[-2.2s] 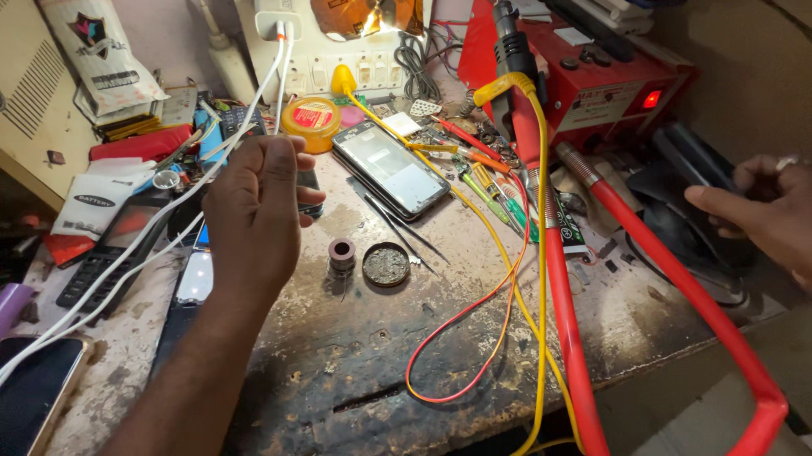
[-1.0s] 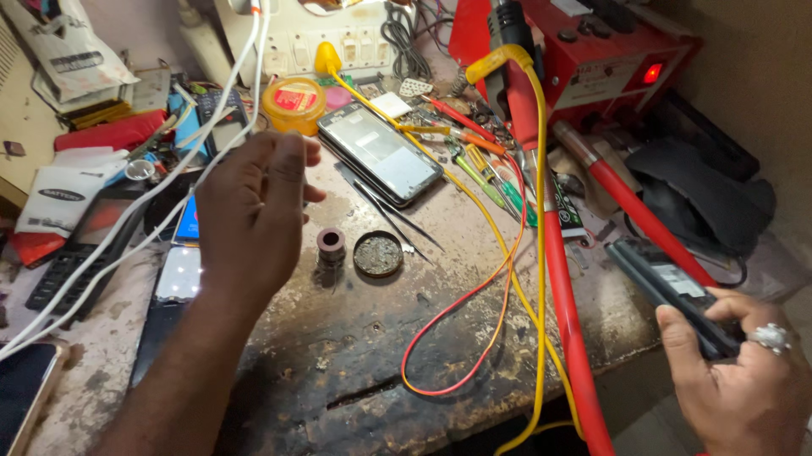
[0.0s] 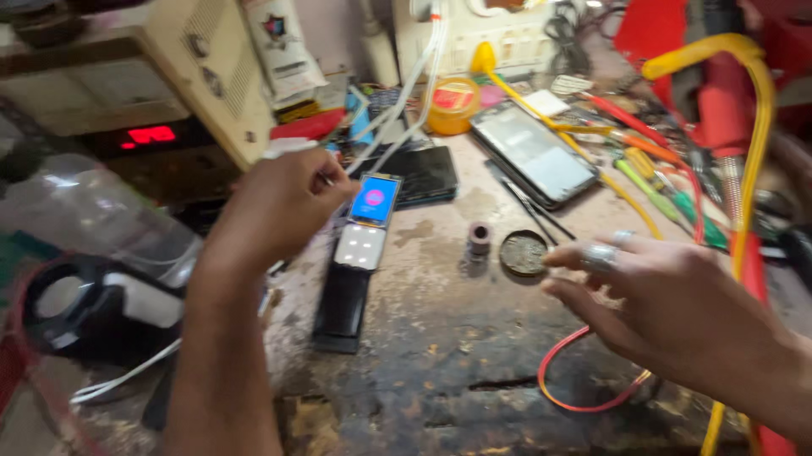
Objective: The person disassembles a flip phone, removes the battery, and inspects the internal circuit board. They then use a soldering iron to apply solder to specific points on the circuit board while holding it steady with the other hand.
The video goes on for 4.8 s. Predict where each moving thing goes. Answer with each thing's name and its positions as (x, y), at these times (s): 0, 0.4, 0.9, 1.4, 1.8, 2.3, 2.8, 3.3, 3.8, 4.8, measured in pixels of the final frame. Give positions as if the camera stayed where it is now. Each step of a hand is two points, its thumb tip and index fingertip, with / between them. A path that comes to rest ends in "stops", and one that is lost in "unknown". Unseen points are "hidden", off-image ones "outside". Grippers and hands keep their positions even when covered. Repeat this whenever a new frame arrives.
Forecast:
keypad phone with blue circuit board: (368, 223) (368, 223) (357, 220) (372, 167) (358, 145) (342, 140) (405, 187) (459, 220) (450, 260) (470, 246)
small round metal tin: (524, 253) (524, 253) (524, 253) (509, 255) (505, 239) (492, 237) (484, 219) (484, 215) stops
small solder wire spool: (478, 241) (478, 241) (478, 241) (478, 241) (478, 241) (462, 210) (470, 184) stops
black tweezers: (535, 213) (535, 213) (535, 213) (494, 228) (489, 218) (496, 214) (504, 208) (483, 192) stops
pair of white charging cables: (349, 168) (340, 194) stops
left hand: (359, 191)/(339, 186) (379, 233)/(332, 194) (370, 241)/(347, 190) (387, 174)/(383, 156) (379, 156)/(371, 127) (361, 149)/(351, 125) (419, 197)/(415, 173) (473, 230)/(468, 209) (434, 291)/(455, 222) (449, 267)/(469, 222)
right hand: (556, 292)/(557, 259) (520, 249)/(543, 213) (534, 257)/(539, 233) (503, 264)/(499, 215) (495, 250)/(488, 198) (443, 218)/(444, 194) (502, 242)/(515, 202) (470, 282)/(477, 225) (505, 266)/(512, 228) (510, 260)/(494, 249)

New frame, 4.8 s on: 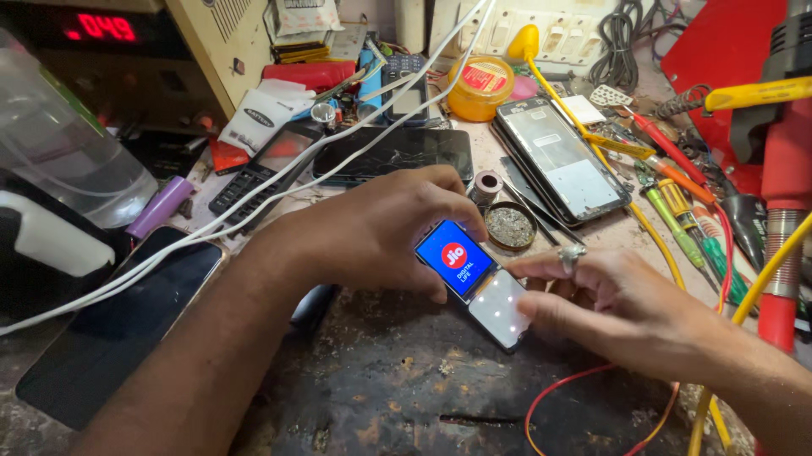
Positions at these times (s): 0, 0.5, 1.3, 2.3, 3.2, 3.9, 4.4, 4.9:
keypad phone with blue circuit board: (472, 282) (522, 232) (530, 202) (530, 206) (528, 208) (517, 225) (548, 245) (549, 278)
black phone inner frame: hidden hidden hidden hidden hidden (529, 229) (557, 243) (599, 275)
left hand: (430, 302)/(474, 241) (491, 241)/(490, 147) (527, 241)/(543, 201) (525, 239)/(535, 202) (522, 235)/(528, 207) (541, 245)/(528, 188) (551, 315)/(570, 202) (563, 344)/(590, 225)
right hand: (521, 310)/(497, 285) (545, 275)/(522, 258) (555, 236)/(518, 244) (558, 238)/(517, 221) (544, 236)/(507, 224) (535, 266)/(539, 203) (577, 252)/(552, 223) (559, 256)/(547, 236)

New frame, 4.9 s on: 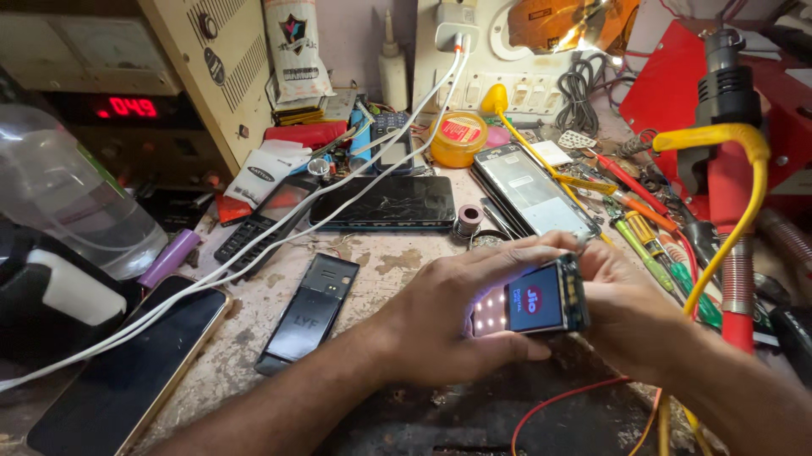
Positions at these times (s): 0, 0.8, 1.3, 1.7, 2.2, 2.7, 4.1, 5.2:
keypad phone with blue circuit board: (527, 301) (530, 272) (546, 256) (419, 187) (488, 230) (471, 227) (476, 296) (476, 296)
phone battery: hidden hidden (527, 289) (467, 311) (399, 328) stops
black phone inner frame: (571, 295) (537, 272) (544, 260) (421, 188) (499, 235) (561, 188) (575, 209) (575, 209)
yellow soldering iron: (684, 138) (684, 138) (684, 138) (684, 138) (684, 138) (684, 138) (694, 135) (758, 137)
left hand: (541, 361)/(554, 249) (521, 338)/(530, 240) (518, 318)/(527, 232) (425, 185)/(426, 155) (503, 261)/(487, 197) (470, 223)/(468, 190) (461, 317)/(453, 262) (448, 344)/(468, 276)
right hand: (535, 280)/(524, 264) (550, 261)/(530, 251) (556, 266)/(535, 254) (505, 329)/(487, 327) (494, 313)/(500, 292) (574, 242)/(585, 238) (685, 168)/(715, 154) (791, 156)/(743, 148)

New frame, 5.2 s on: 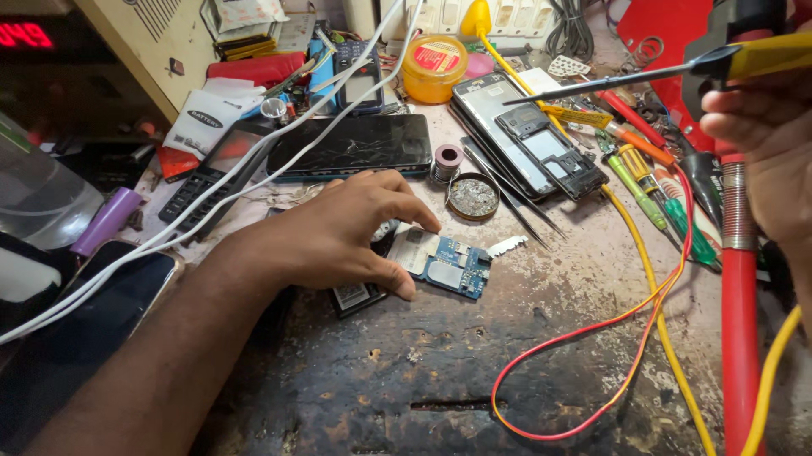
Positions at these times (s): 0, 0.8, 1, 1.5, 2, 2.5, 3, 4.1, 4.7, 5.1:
keypad phone with blue circuit board: (431, 257) (464, 245) (486, 268) stops
yellow soldering iron: (768, 56) (671, 140) (676, 138) (736, 124) (763, 155) (690, 172) (575, 175) (629, 143) (617, 161) (607, 163)
small round metal tin: (473, 198) (473, 198) (473, 198) (473, 198) (473, 198) (473, 198) (473, 198) (519, 192) (510, 207) (501, 211)
small solder wire spool: (445, 163) (445, 163) (445, 163) (459, 168) (456, 160) (494, 185) (450, 177) (475, 200) (461, 200) (453, 200)
left hand: (416, 305)/(440, 229) (425, 284)/(452, 219) (428, 256)/(449, 209) (450, 188)/(484, 155) (505, 146)/(486, 158) (543, 181)/(534, 189) (483, 172)/(467, 172) (501, 190)/(481, 191) (496, 202)/(484, 202) (484, 190)/(470, 204)
right hand: (808, 74)/(752, 68) (653, 127)/(655, 119) (666, 120)/(665, 117) (744, 109)/(733, 104) (668, 147)/(692, 116) (566, 194)/(625, 146) (527, 219)/(535, 145) (506, 218)/(581, 117) (501, 258)/(573, 164) (496, 243)/(563, 141)

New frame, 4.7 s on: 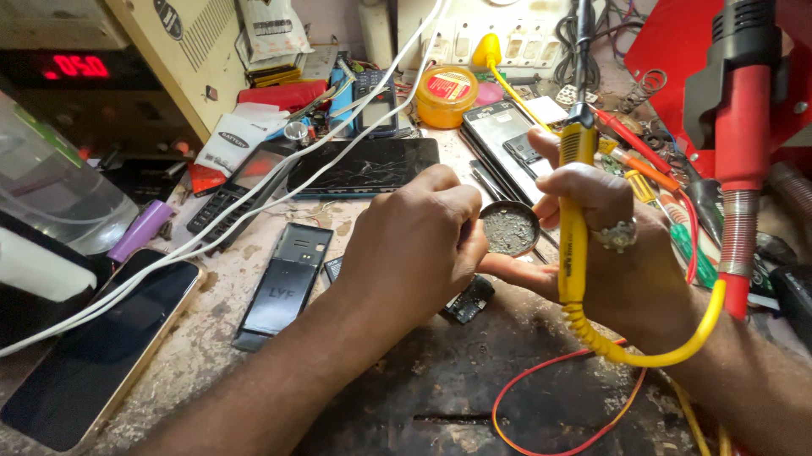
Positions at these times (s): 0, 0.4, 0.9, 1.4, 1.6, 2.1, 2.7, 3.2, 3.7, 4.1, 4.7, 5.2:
keypad phone with blue circuit board: (462, 295) (462, 295) (462, 295) (462, 295) (462, 295) (462, 295) (462, 295) (462, 295) (462, 295) (462, 295) (448, 261) (456, 254)
yellow soldering iron: (575, 190) (568, 193) (610, 176) (637, 160) (638, 164) (631, 175) (623, 178) (606, 171) (555, 198) (557, 193) (506, 234) (722, 160)
small round metal tin: (507, 229) (500, 233) (507, 220) (527, 200) (526, 200) (525, 201) (522, 204) (517, 205) (508, 224) (495, 239) (490, 233) (490, 233)
small solder wire spool: (449, 222) (442, 221) (449, 215) (447, 205) (454, 217) hidden hidden hidden hidden hidden hidden hidden
left hand: (481, 224)/(469, 224) (471, 212)/(459, 225) (488, 216)/(470, 231) (474, 203)/(458, 214) (486, 211)/(468, 217) (453, 216)/(478, 206) (447, 217)/(478, 204) (471, 198)/(472, 205) (450, 225)/(439, 223) (446, 228)/(435, 233) (425, 275)/(417, 273) (437, 290)/(426, 290)
right hand: (486, 278)/(548, 191) (482, 264)/(542, 168) (513, 271)/(569, 171) (527, 244)/(600, 148) (524, 242)/(599, 152) (524, 240)/(596, 159) (522, 245)/(588, 158) (516, 244)/(566, 154) (503, 255)/(535, 172) (506, 238)/(535, 167) (460, 304)/(481, 217) (696, 183)/(709, 125)

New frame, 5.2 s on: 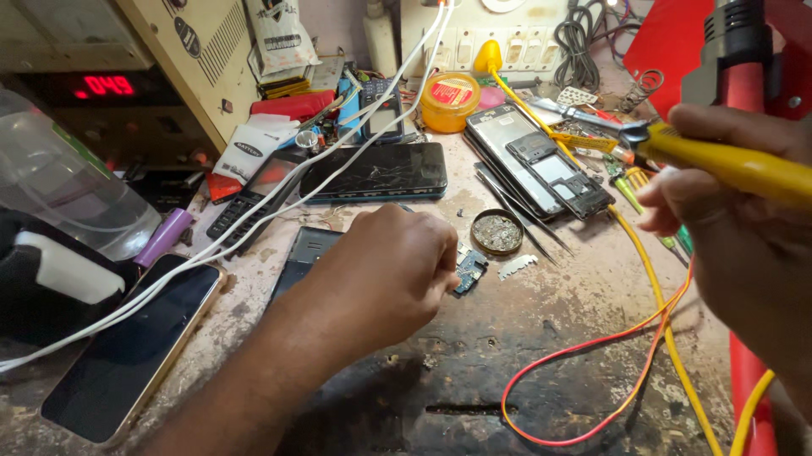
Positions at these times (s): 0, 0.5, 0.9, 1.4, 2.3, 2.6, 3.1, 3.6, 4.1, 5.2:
keypad phone with blue circuit board: (462, 266) (462, 266) (467, 241) (455, 234) (442, 237) stops
yellow soldering iron: (710, 155) (733, 195) (739, 167) (732, 204) (693, 228) (715, 214) (736, 189) (736, 196) (752, 197) outside
small solder wire spool: hidden (449, 281) (448, 271) hidden hidden hidden (448, 253) (449, 254) hidden (494, 312)
left hand: (446, 284)/(436, 285) (466, 281)/(453, 286) (469, 280)/(454, 281) (484, 286)/(468, 290) (479, 278)/(468, 287) (489, 271)/(475, 275) (490, 259)/(487, 261) (475, 251)/(481, 244) (483, 270)/(473, 262) (516, 304)/(505, 309)
right hand: (686, 176)/(697, 122) (752, 204)/(723, 194) (723, 197)/(733, 154) (756, 202)/(731, 188) (685, 235)/(689, 205) (746, 224)/(719, 220) (773, 231)/(733, 193) (766, 225)/(737, 181) (746, 220)/(731, 206) (811, 257)/(802, 243)

